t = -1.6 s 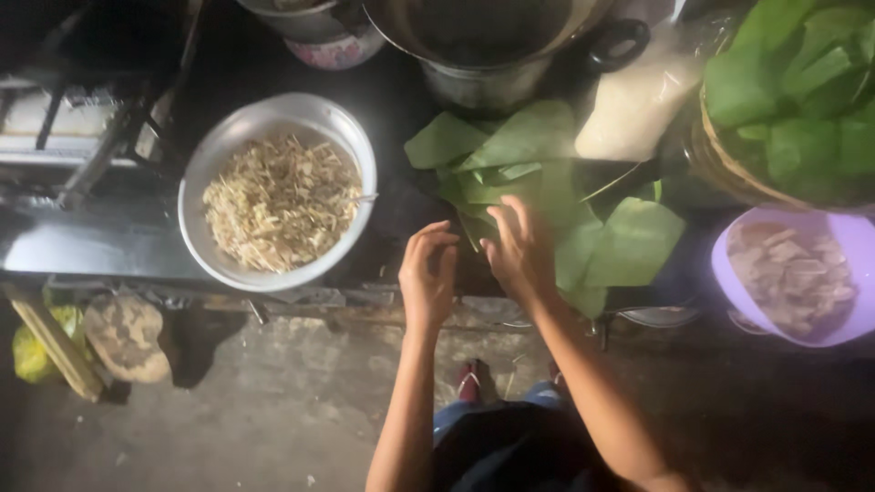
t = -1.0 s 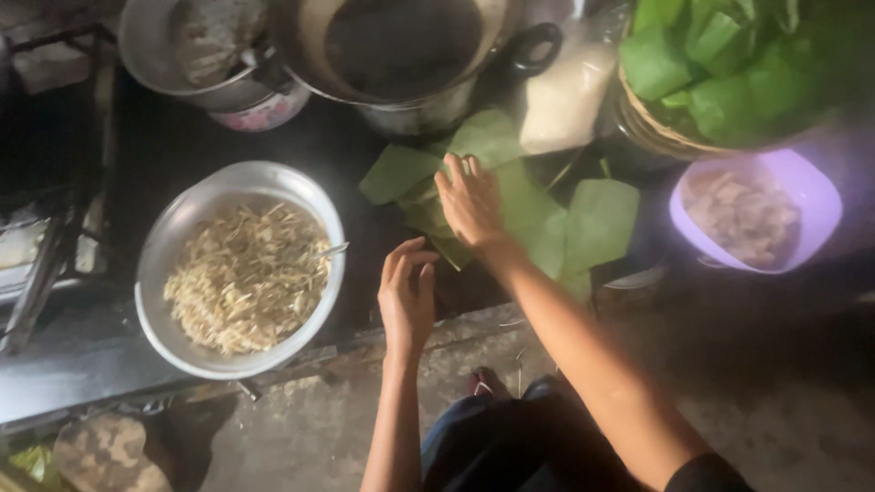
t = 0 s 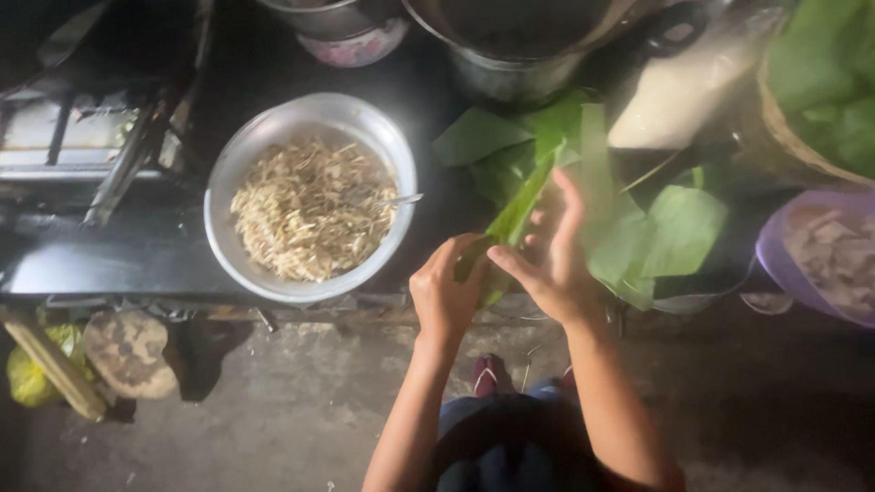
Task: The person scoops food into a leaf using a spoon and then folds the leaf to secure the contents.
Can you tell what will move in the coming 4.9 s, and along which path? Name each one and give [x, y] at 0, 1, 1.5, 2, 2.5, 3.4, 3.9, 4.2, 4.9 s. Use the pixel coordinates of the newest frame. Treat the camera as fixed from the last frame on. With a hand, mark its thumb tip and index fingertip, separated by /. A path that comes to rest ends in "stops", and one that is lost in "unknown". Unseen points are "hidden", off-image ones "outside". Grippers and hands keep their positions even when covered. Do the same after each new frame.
banana leaf wrapper: [517, 219] [483, 281] [526, 259] [554, 271] [416, 317] [257, 266] [244, 258] [283, 244] [655, 308]
metal spoon: [401, 201] [401, 201] [401, 201] [401, 201] [401, 201] [388, 159] [384, 229] [470, 226] outside
left hand: [484, 254]/[476, 234] [443, 270]/[485, 263] [500, 258]/[539, 254] [508, 274]/[558, 268] [371, 344]/[405, 296] [223, 270]/[252, 234] [211, 256]/[239, 220] [244, 250]/[281, 218] [603, 275]/[642, 278]
right hand: [505, 248]/[562, 176] [535, 291]/[529, 300] [559, 307]/[558, 282] [564, 329]/[548, 298] [514, 256]/[509, 240] [415, 212]/[404, 188] [404, 249]/[394, 232] [531, 258]/[525, 241] outside

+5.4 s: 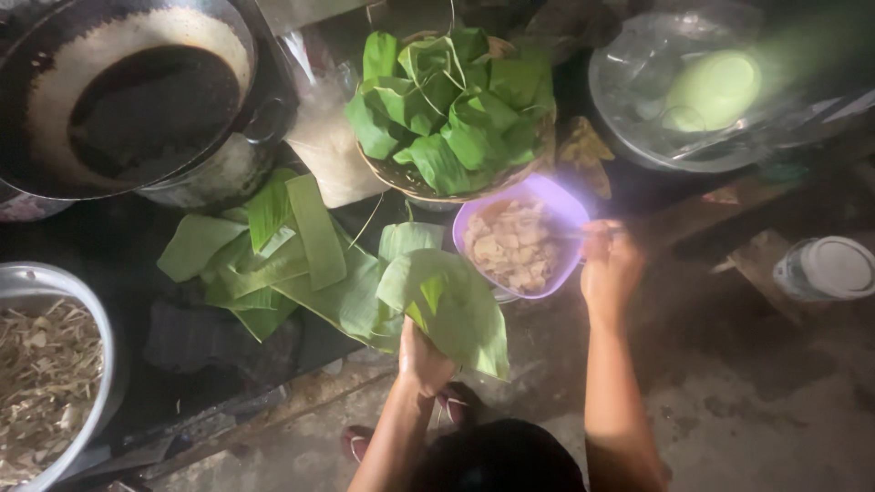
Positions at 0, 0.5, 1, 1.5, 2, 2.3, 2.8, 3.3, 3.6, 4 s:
banana leaf wrapper: [446, 306] [427, 302] [424, 293] [458, 281] [449, 287] [433, 289] [440, 291] [431, 292] [427, 291] [436, 292]
metal spoon: [571, 235] [544, 234] [567, 233] [543, 258] [512, 276] [571, 225] [545, 235] [534, 235] [544, 240] [542, 252]
scoop of pale food pieces: hidden hidden [519, 217] [484, 255] [452, 278] [433, 283] [440, 285] [432, 288] [428, 287] [436, 287]
left hand: [420, 296]/[446, 281] [386, 298]/[414, 279] [390, 295]/[418, 272] [418, 283]/[451, 262] [410, 277]/[438, 260] [392, 282]/[419, 260] [398, 285]/[425, 260] [389, 287]/[417, 262] [408, 289]/[407, 260] [393, 283]/[419, 255]
right hand: [597, 224]/[587, 227] [568, 227]/[561, 225] [607, 229]/[599, 227] [597, 252]/[584, 251] [558, 298]/[545, 287] [608, 238]/[597, 229] [557, 228]/[549, 222] [569, 225]/[563, 223] [570, 234]/[561, 231] [560, 242]/[552, 242]

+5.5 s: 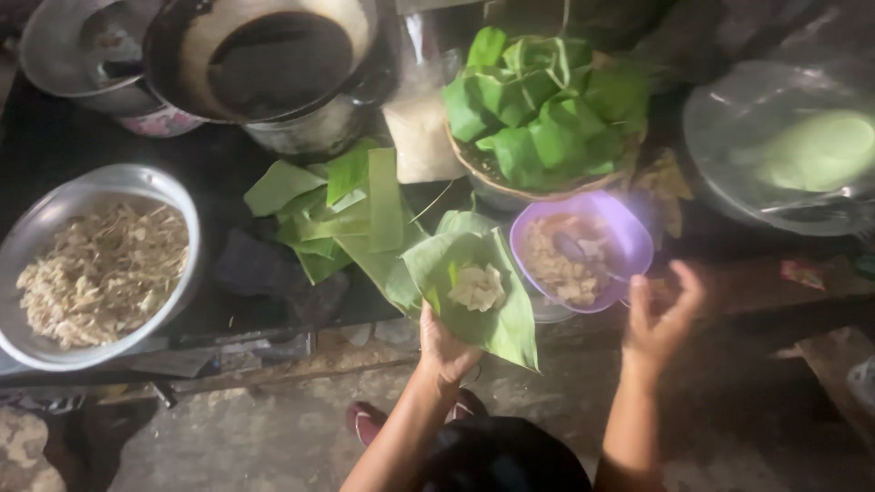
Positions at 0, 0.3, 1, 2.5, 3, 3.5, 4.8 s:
banana leaf wrapper: [473, 292] [447, 289] [306, 336] [255, 353] [280, 349] [290, 358] [256, 363]
scoop of pale food pieces: [476, 287] [450, 285] [316, 325] hidden hidden hidden hidden
left hand: [429, 276]/[472, 260] [420, 296]/[447, 271] [271, 331]/[289, 300] [280, 355]/[260, 313] [275, 338]/[288, 310] [253, 337]/[302, 319] [242, 351]/[265, 326]
right hand: [639, 281]/[672, 269] [654, 283]/[685, 275] [346, 328]/[341, 294] [245, 379]/[207, 344] [261, 296]/[276, 298] [249, 310]/[264, 276] [249, 376]/[251, 343]

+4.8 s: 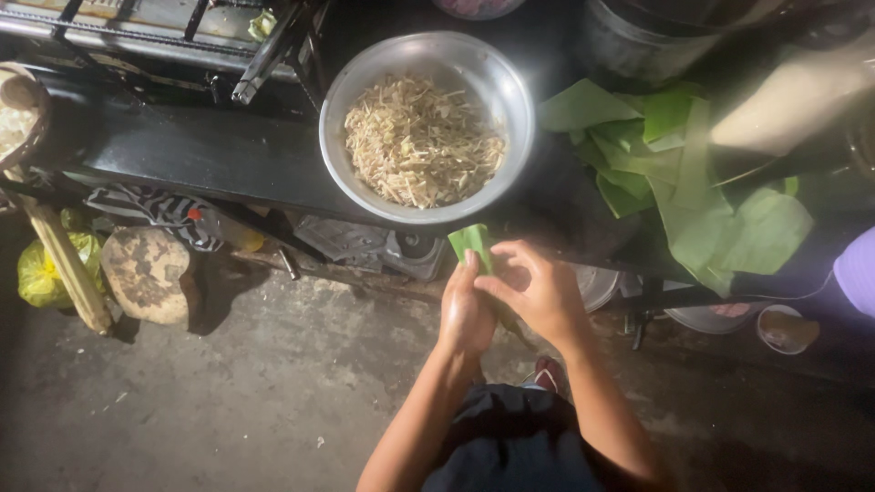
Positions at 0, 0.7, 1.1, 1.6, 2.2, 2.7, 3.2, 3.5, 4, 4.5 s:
banana leaf wrapper: [481, 271] [490, 268] [501, 272] [503, 278] [492, 295] [497, 293] [476, 284] [491, 253] [486, 222] [531, 254]
left hand: [467, 254]/[489, 239] [482, 260]/[434, 215] [495, 260]/[483, 243] [490, 259]/[492, 241] [486, 265]/[486, 253] [496, 276]/[498, 258] [453, 253]/[487, 250] [436, 241]/[478, 248] [503, 269]/[481, 247] [507, 285]/[500, 273]
right hand: [483, 280]/[494, 250] [501, 266]/[498, 241] [505, 265]/[516, 240] [509, 259]/[513, 248] [499, 265]/[499, 253] [517, 255]/[518, 244] [517, 275]/[503, 248] [523, 257]/[522, 238] [511, 277]/[515, 258] [531, 282]/[552, 253]

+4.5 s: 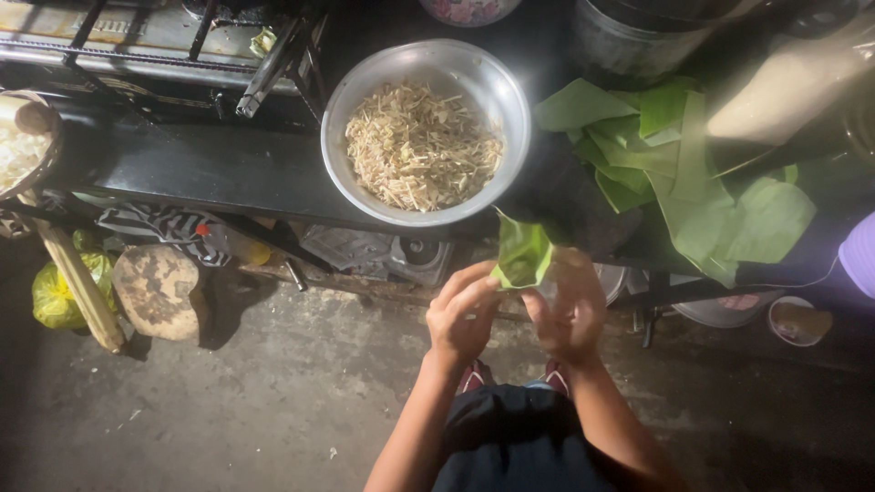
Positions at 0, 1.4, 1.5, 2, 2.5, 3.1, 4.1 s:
banana leaf wrapper: [522, 256] [516, 303] [512, 302] [502, 296] [503, 278] [541, 270] outside
left hand: [501, 288]/[492, 276] [507, 304]/[504, 272] [502, 299]/[498, 268] [483, 286]/[485, 267] [503, 288]/[495, 264] [538, 271]/[533, 244] [861, 256]/outside
right hand: [524, 283]/[543, 253] [542, 296]/[521, 284] [538, 297]/[516, 281] [525, 307]/[511, 274] [521, 284]/[520, 266] [557, 290]/[555, 273] outside

